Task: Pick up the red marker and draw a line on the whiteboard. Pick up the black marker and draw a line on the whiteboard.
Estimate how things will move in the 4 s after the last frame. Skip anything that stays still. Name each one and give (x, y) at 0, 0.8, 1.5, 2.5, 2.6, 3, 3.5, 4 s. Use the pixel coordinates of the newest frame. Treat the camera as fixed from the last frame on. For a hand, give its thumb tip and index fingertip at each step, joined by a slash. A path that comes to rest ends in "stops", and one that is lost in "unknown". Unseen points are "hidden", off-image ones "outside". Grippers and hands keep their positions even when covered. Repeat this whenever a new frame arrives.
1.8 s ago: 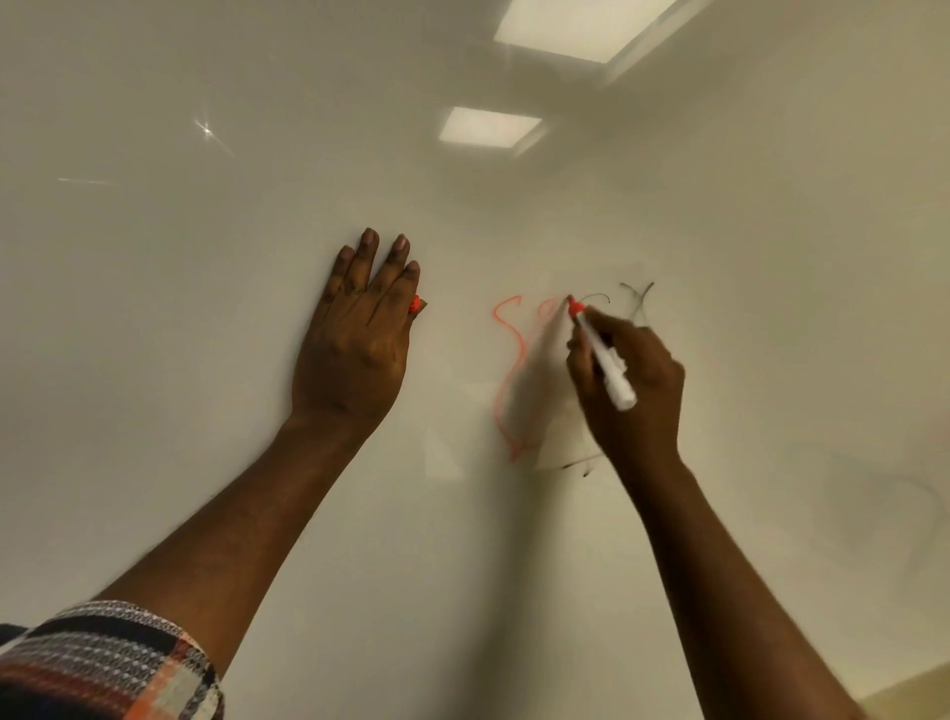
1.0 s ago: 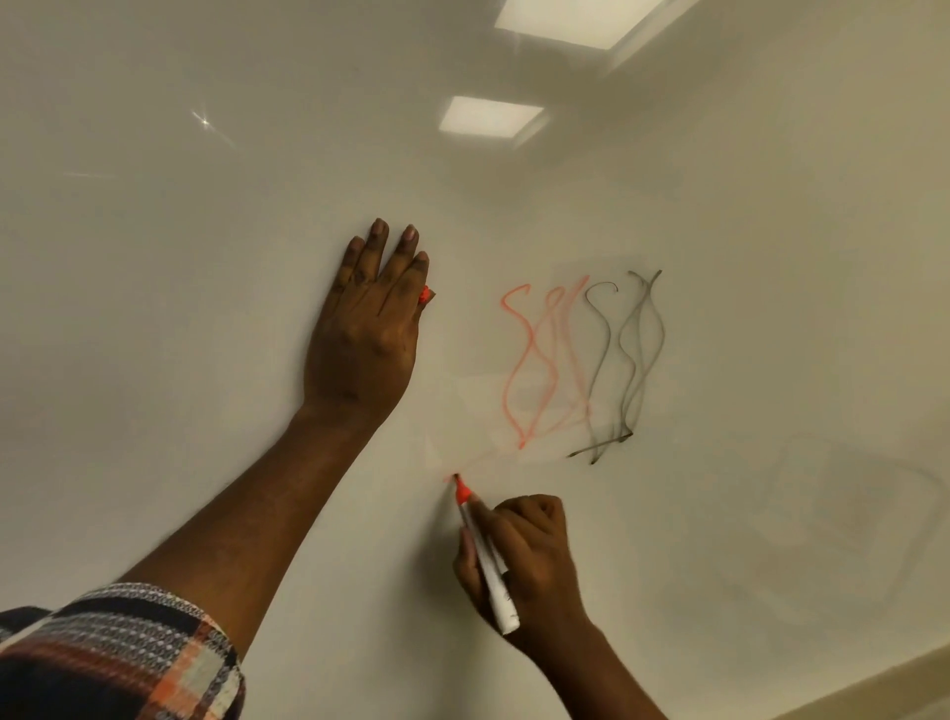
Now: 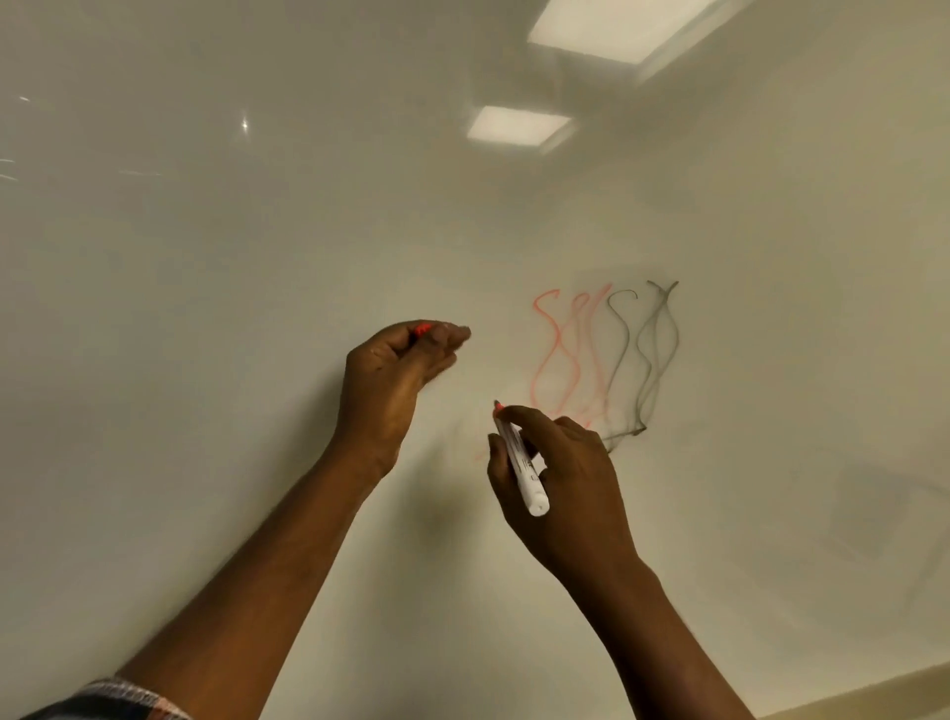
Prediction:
white marker with red tip: (521, 462) (433, 494) (316, 564) outside outside outside outside outside
red marker cap: (423, 328) (417, 412) (335, 478) outside outside outside outside outside
left hand: (435, 333)/(449, 326) (411, 384)/(435, 377) (331, 451)/(358, 451) outside outside outside outside outside
right hand: (490, 441)/(492, 424) (413, 473)/(415, 436) (329, 528)/(331, 484) outside outside outside outside outside

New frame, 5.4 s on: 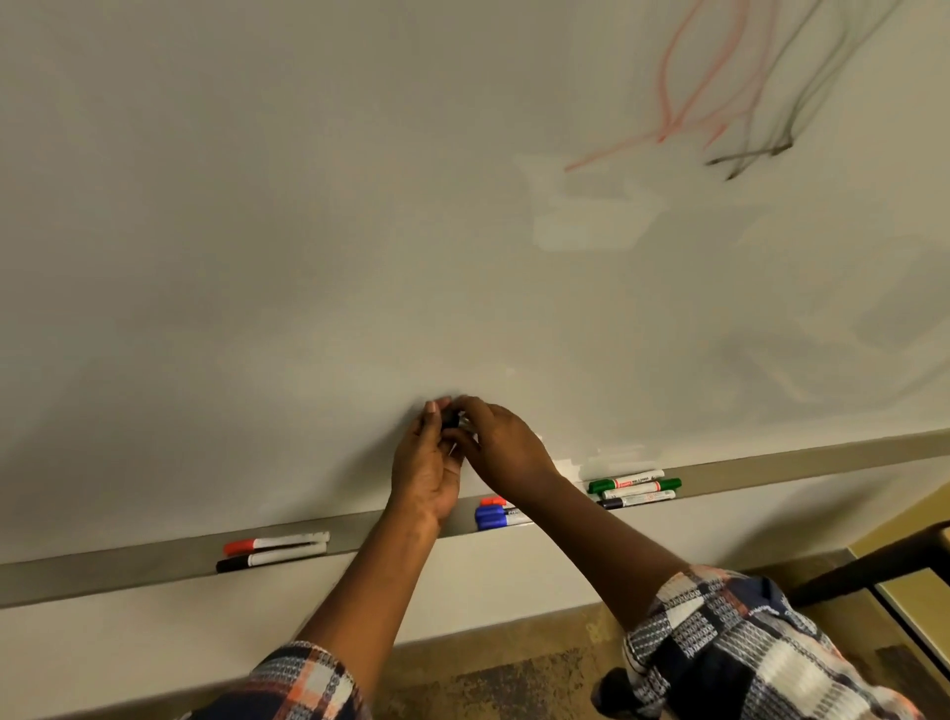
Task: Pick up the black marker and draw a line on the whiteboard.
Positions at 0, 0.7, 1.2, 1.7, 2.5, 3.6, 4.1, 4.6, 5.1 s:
white marker with black tip: (468, 425) (444, 317) (588, 155) (655, 81) (631, 158) (654, 209) outside (644, 204) (744, 139)
black marker cap: (450, 419) (423, 306) outside outside outside outside outside outside outside
left hand: (434, 402)/(454, 398) (408, 282)/(439, 281) outside outside outside outside outside outside outside
right hand: (448, 424)/(452, 402) (422, 313)/(443, 320) (599, 134)/(594, 120) (617, 84)/outside (618, 111)/(626, 90) (646, 164)/(643, 185) outside (642, 151)/(642, 158) (771, 89)/(739, 26)

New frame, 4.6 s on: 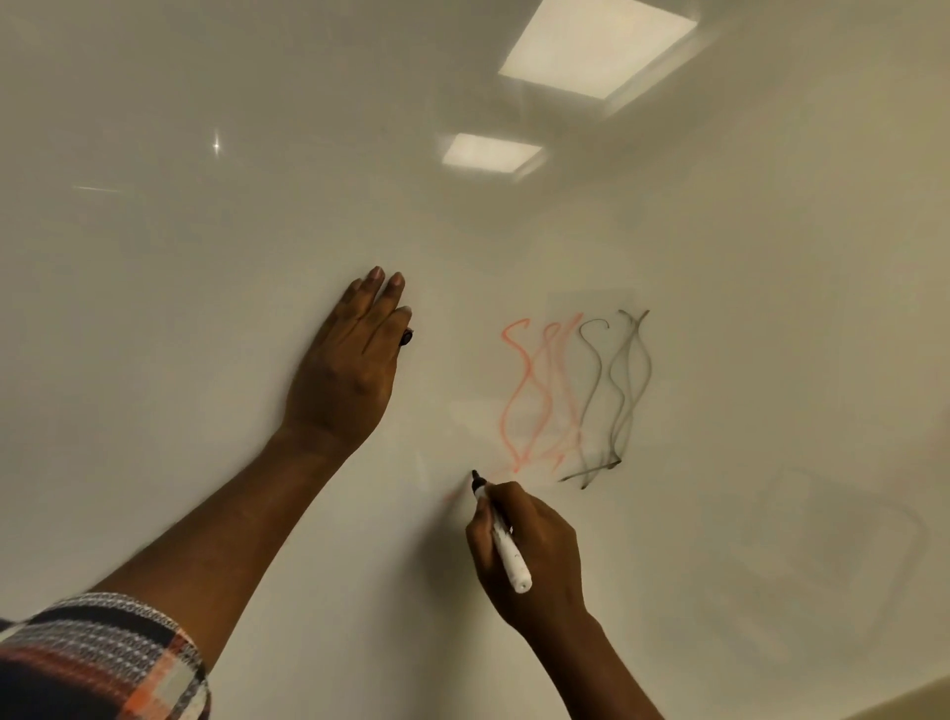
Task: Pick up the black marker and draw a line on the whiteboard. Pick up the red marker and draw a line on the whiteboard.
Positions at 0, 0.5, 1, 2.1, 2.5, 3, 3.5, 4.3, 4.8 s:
white marker with black tip: (502, 536) (536, 521) (572, 518) (819, 709) outside outside hidden hidden hidden
black marker cap: (407, 337) (421, 347) (533, 430) (783, 650) outside hidden hidden hidden hidden
left hand: (394, 321)/(393, 299) (439, 343)/(441, 318) (527, 397)/(557, 386) (764, 610)/(786, 631) outside outside outside outside outside
right hand: (488, 499)/(489, 504) (528, 506)/(512, 449) (569, 500)/(553, 448) (809, 677)/(803, 646) outside outside outside outside outside

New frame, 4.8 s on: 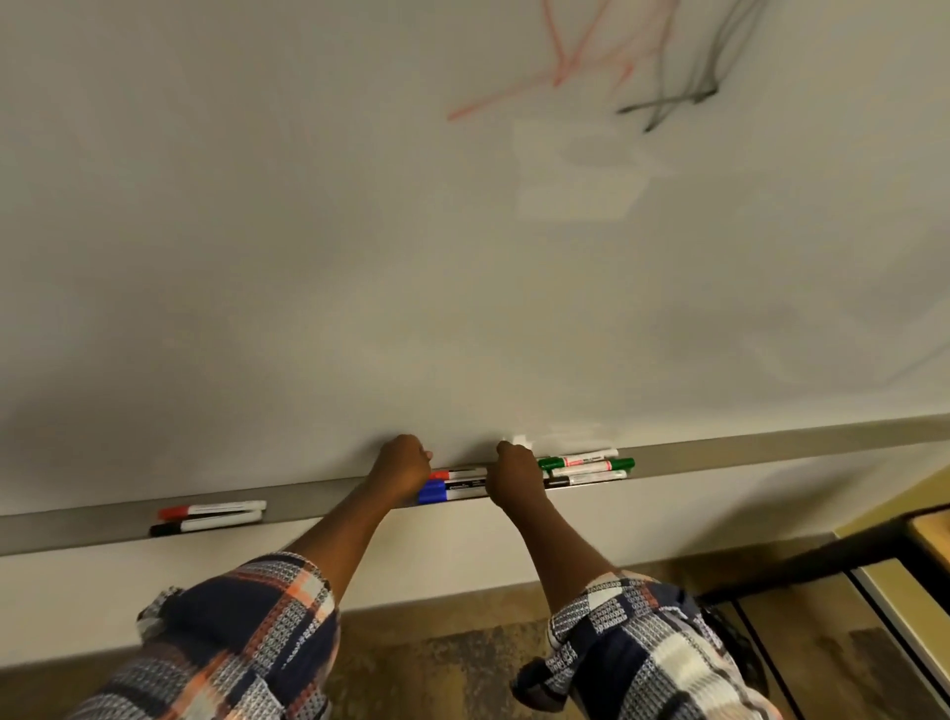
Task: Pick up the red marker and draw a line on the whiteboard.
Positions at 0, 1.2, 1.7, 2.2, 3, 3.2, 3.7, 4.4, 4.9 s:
red marker with black label: (466, 474) (439, 364) (418, 128) (385, 40) outside outside (504, 119) (514, 55) (564, 195)
red marker cap: (439, 475) (397, 384) (318, 87) outside outside outside outside outside outside
left hand: (425, 455)/(420, 460) (398, 379)/(400, 374) (285, 23)/(341, 66) outside outside outside outside outside outside
right hand: (501, 472)/(500, 457) (450, 333)/(463, 344) (391, 61)/(369, 115) outside/(332, 13) outside outside (476, 94)/(471, 60) (492, 32)/(492, 8) (535, 178)/(545, 161)

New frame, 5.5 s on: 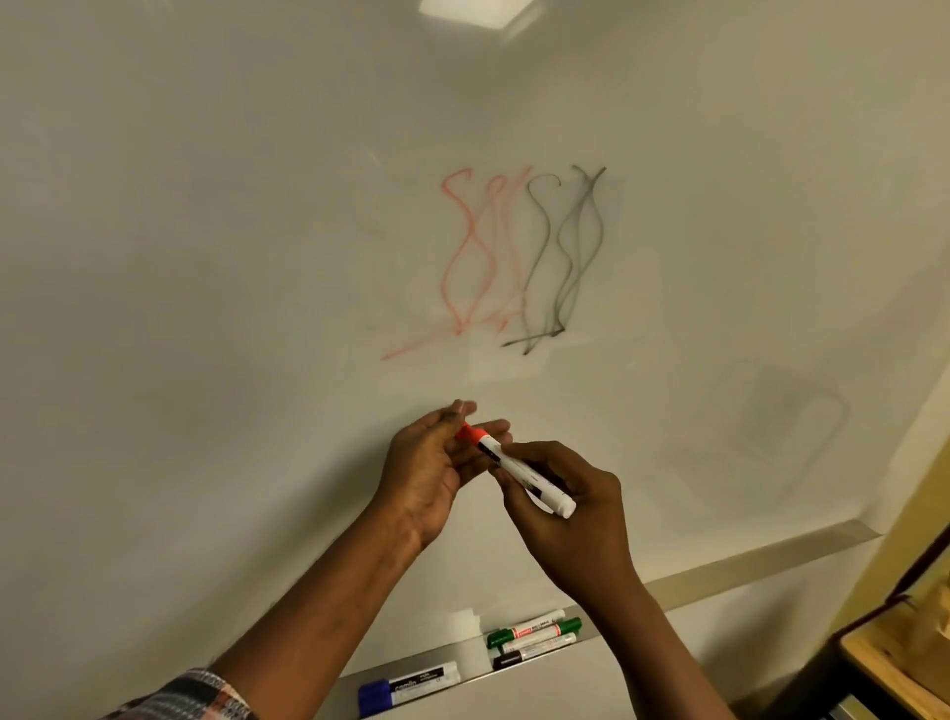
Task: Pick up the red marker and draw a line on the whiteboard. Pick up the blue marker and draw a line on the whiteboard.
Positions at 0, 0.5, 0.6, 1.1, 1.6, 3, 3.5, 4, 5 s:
red marker with black label: (521, 472) (654, 506) (678, 512) (718, 566) (775, 667) outside hidden hidden hidden
red marker cap: (472, 434) (601, 482) (623, 497) (676, 553) (734, 651) outside hidden hidden hidden
left hand: (458, 406)/(480, 405) (588, 464)/(602, 475) (608, 477)/(618, 488) (675, 550)/(680, 555) (731, 638)/(730, 650) outside (613, 691)/(602, 707) outside/(402, 689) (324, 707)/(305, 648)
right hand: (498, 476)/(499, 454) (636, 510)/(652, 490) (657, 517)/(681, 506) (713, 575)/(721, 570) (792, 672)/(794, 670) (764, 713)/(757, 716) (645, 649)/(653, 649) (484, 693)/(504, 648) (421, 668)/(403, 669)

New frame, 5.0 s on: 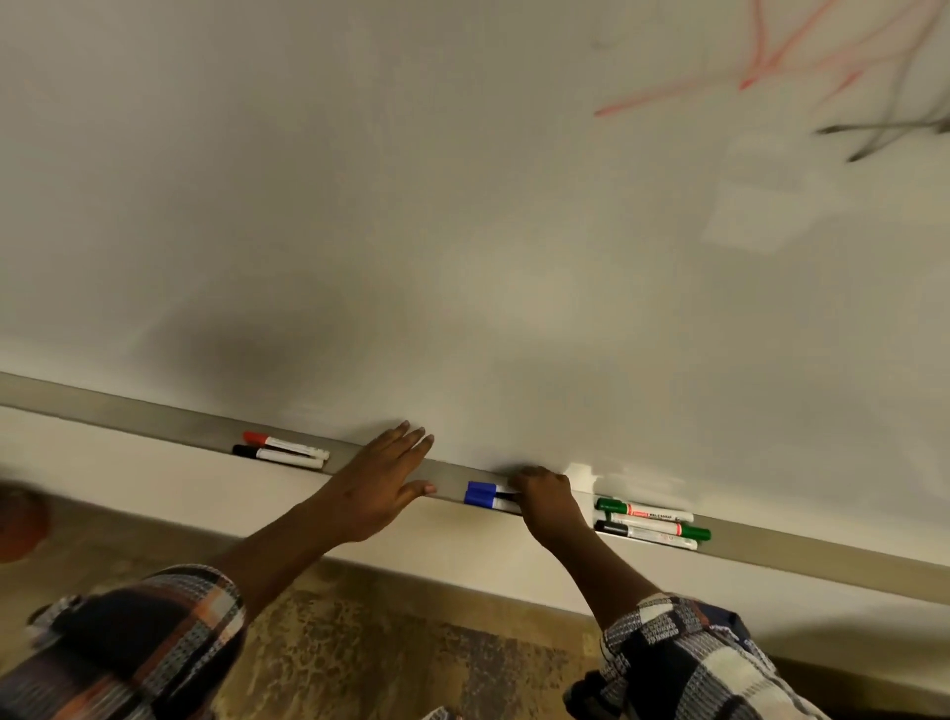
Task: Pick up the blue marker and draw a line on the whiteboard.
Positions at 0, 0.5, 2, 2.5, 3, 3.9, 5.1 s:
blue marker with black label: (509, 494) (500, 368) outside outside outside outside outside
blue marker cap: (481, 488) (466, 357) outside outside outside hidden hidden
left hand: (432, 487)/(431, 431) (453, 381)/(452, 350) outside outside outside outside outside
right hand: (527, 493)/(510, 485) (530, 389)/(503, 351) outside outside outside outside outside

